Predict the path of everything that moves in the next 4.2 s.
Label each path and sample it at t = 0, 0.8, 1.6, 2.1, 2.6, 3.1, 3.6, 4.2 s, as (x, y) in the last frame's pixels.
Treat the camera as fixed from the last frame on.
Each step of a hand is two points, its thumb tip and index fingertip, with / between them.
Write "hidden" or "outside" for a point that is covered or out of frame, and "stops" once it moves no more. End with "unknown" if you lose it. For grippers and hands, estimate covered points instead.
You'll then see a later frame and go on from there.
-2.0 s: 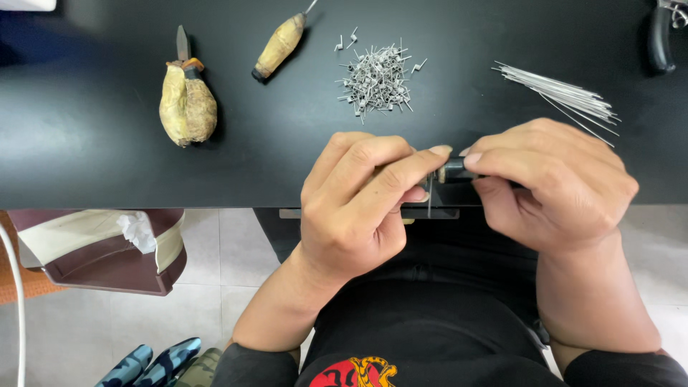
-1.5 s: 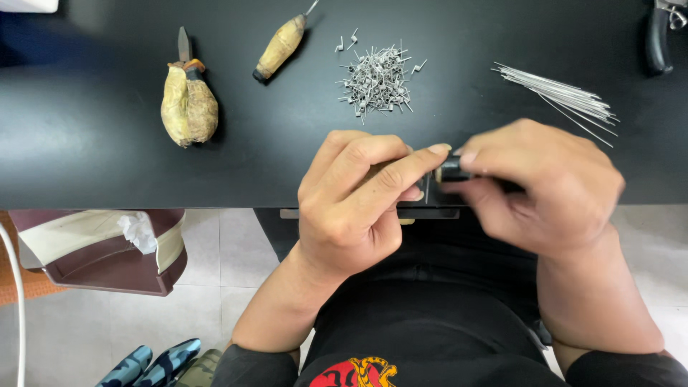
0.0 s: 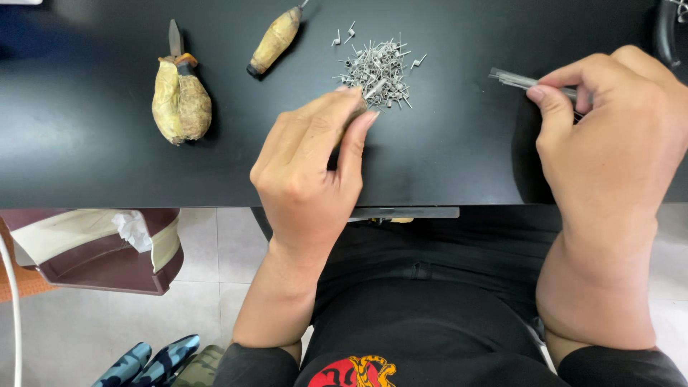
wooden-handled mandrel tool: (353, 112) (418, 197) (417, 210) (409, 182) (428, 197) (409, 201) (404, 200) (403, 191)
black cylindrical winding tool: hidden hidden hidden (488, 172) (465, 191) (474, 193) (472, 191) (467, 183)
thin metal wire: hidden (457, 203) (449, 210) (433, 137) (447, 235) (441, 230) (438, 219) (435, 203)
left hand: (365, 106)/(357, 94) (422, 200)/(455, 145) (421, 225)/(454, 179) (407, 179)/(432, 151) (429, 199)/(443, 165) (422, 187)/(461, 174) (409, 176)/(460, 170) (403, 168)/(452, 163)
right hand: (537, 87)/(545, 91) (459, 180)/(467, 195) (458, 193)/(471, 194) (479, 170)/(493, 170) (469, 210)/(482, 183) (504, 184)/(504, 226) (505, 184)/(491, 225) (503, 180)/(477, 214)

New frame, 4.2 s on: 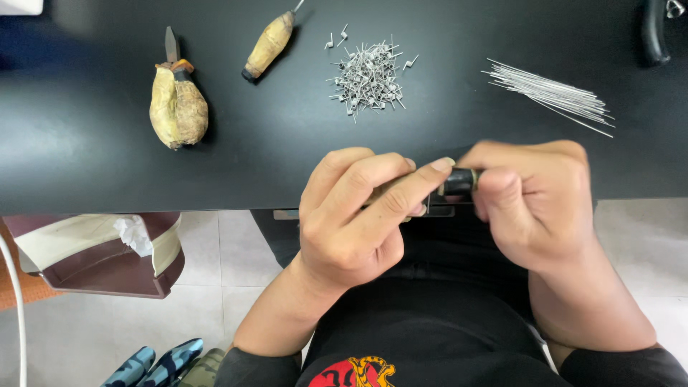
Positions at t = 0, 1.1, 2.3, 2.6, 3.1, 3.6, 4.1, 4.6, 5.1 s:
wooden-handled mandrel tool: (396, 191) (400, 167) (389, 173) (412, 214) (409, 219) (404, 184) (414, 193) (417, 188) (414, 186)
black cylindrical winding tool: (460, 182) (457, 155) (577, 132) (558, 138) (525, 148) (490, 158) (454, 189) (463, 178) (458, 175)
thin metal wire: (428, 202) (426, 159) hidden hidden hidden hidden hidden hidden hidden
thin metal wire: hidden hidden hidden (450, 224) (439, 235) (429, 128) (436, 157) (445, 152) (439, 214)
left hand: (394, 169)/(444, 162) (406, 173)/(395, 160) (385, 176)/(409, 132) (417, 215)/(451, 160) (416, 230)/(448, 172) (395, 168)/(429, 154) (415, 191)/(437, 174) (413, 182)/(416, 179) (408, 175)/(421, 167)
right hand: (494, 179)/(472, 213) (451, 158)/(435, 132) (524, 109)/(525, 120) (460, 196)/(460, 210) (465, 204)/(448, 226) (488, 172)/(495, 140) (464, 179)/(452, 204) (464, 185)/(463, 155) (459, 182)/(470, 159)

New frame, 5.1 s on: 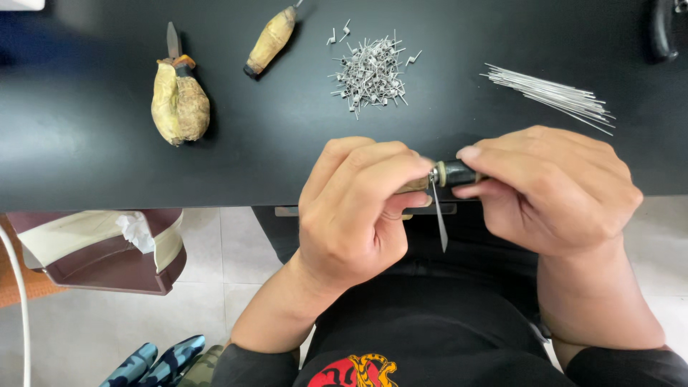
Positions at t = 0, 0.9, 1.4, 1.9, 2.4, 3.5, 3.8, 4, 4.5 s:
wooden-handled mandrel tool: (415, 184) (402, 179) (402, 178) (400, 165) (338, 128) (403, 212) (403, 211) (404, 208) (399, 179)
black cylindrical winding tool: (459, 173) (464, 174) (464, 171) (462, 154) hidden hidden hidden hidden (484, 165)
thin metal wire: (440, 213) (430, 197) (433, 187) (426, 158) hidden hidden hidden hidden hidden
thin metal wire: hidden hidden hidden hidden hidden (433, 223) (433, 222) (430, 197) (422, 128)
left hand: (409, 173)/(422, 165) (394, 164)/(443, 155) (392, 162)/(444, 152) (406, 172)/(395, 161) (361, 110)/(343, 102) (409, 218)/(444, 163) (409, 218)/(444, 163) (415, 218)/(443, 165) (392, 164)/(423, 149)
right hand: (460, 180)/(471, 157) (448, 211)/(457, 135) (468, 188)/(458, 145) (447, 156)/(429, 129) (526, 91)/(546, 74) (463, 178)/(442, 214) (469, 186)/(441, 215) (490, 183)/(445, 211) (468, 173)/(492, 156)

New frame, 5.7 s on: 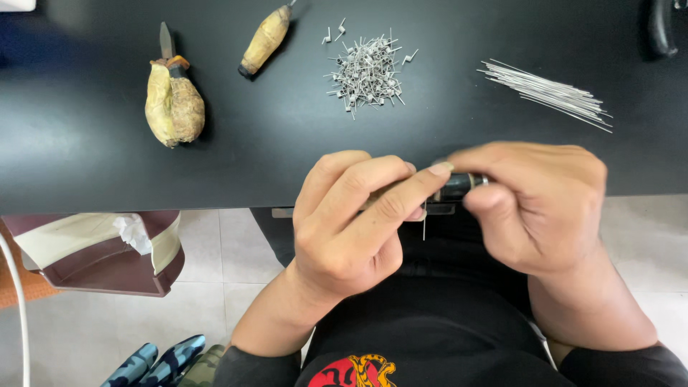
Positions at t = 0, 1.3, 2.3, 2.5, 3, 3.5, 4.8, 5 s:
wooden-handled mandrel tool: (396, 193) (407, 187) (375, 138) (334, 129) (365, 158) (402, 215) (393, 192) (412, 201)
black cylindrical winding tool: (457, 186) (455, 177) (538, 109) (549, 108) (575, 103) hidden (472, 185) (448, 200)
thin metal wire: (425, 217) (430, 171) (393, 127) hidden hidden hidden hidden hidden
thin metal wire: hidden hidden hidden hidden hidden (435, 226) (417, 156) (433, 163)
left hand: (388, 174)/(440, 168) (399, 176)/(405, 177) (384, 138)/(383, 129) (355, 111)/(342, 106) (375, 154)/(388, 123) (411, 222)/(446, 164) (392, 186)/(415, 172) (413, 200)/(432, 181)
right hand: (479, 194)/(446, 173) (462, 188)/(458, 158) (510, 119)/(515, 103) (512, 97)/(552, 57) (523, 88)/(534, 98) (446, 187)/(441, 222) (478, 178)/(475, 193) (449, 198)/(448, 206)

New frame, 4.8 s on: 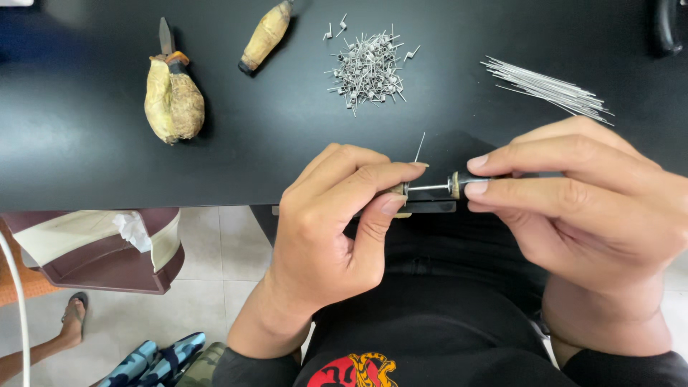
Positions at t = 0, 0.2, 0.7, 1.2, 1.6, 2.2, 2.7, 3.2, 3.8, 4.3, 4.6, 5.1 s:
wooden-handled mandrel tool: (393, 191) (412, 201) (417, 202) (394, 194) (395, 197) (398, 190) (396, 187) (408, 183) (331, 130) (353, 149) (365, 164) (399, 222)
black cylindrical winding tool: (473, 185) (449, 199) (459, 194) (455, 182) (458, 186) (458, 179) (454, 176) (454, 173) hidden hidden hidden hidden
thin metal wire: (418, 155) (434, 162) (438, 238) (422, 205) (426, 216) (428, 199) (426, 194) (430, 172) hidden hidden hidden hidden
left hand: (393, 186)/(416, 171) (414, 200)/(433, 180) (412, 207)/(424, 184) (401, 174)/(433, 163) (410, 175)/(441, 168) (404, 166)/(440, 162) (393, 163)/(436, 160) (405, 179)/(398, 203) (349, 110)/(338, 108) (358, 147)/(370, 111) (369, 161)/(390, 125) (404, 226)/(442, 173)
right hand: (479, 178)/(477, 193) (450, 197)/(449, 206) (482, 161)/(475, 179) (430, 211)/(464, 168) (486, 154)/(486, 219) (490, 159)/(476, 216) (480, 149)/(473, 213) (467, 161)/(444, 194) (516, 94)/(533, 89) (517, 84)/(527, 91) (521, 80)/(537, 93) (444, 198)/(442, 225)

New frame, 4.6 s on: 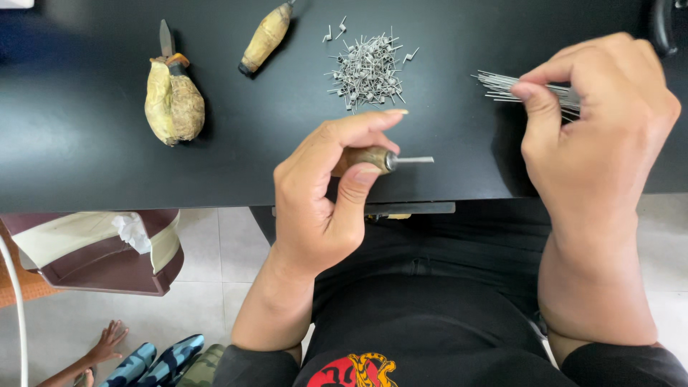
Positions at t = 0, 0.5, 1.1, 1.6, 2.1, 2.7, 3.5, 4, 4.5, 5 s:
wooden-handled mandrel tool: (368, 161) (402, 218) (401, 215) (399, 185) (415, 199) (398, 197) (412, 194) (410, 187) (408, 188) (385, 166)
black cylindrical winding tool: hidden hidden hidden (474, 173) (451, 194) (459, 184) (452, 186) (449, 179) (452, 176) (454, 153)
thin metal wire: hidden (435, 228) (435, 217) (417, 137) (434, 235) (423, 217) (431, 213) (425, 199) (422, 189) (417, 156)
left hand: (371, 158)/(392, 123) (406, 221)/(444, 169) (409, 227)/(440, 185) (394, 182)/(420, 154) (417, 205)/(434, 170) (403, 176)/(437, 166) (405, 195)/(415, 182) (403, 179)/(428, 166) (393, 165)/(424, 162) (399, 173)/(379, 154)
right hand: (521, 79)/(537, 91) (445, 195)/(443, 222) (467, 199)/(449, 215) (469, 172)/(477, 181) (459, 210)/(466, 191) (461, 195)/(453, 179) (459, 181)/(461, 167) (463, 163)/(465, 172) (434, 183)/(443, 156) (440, 158)/(424, 129)

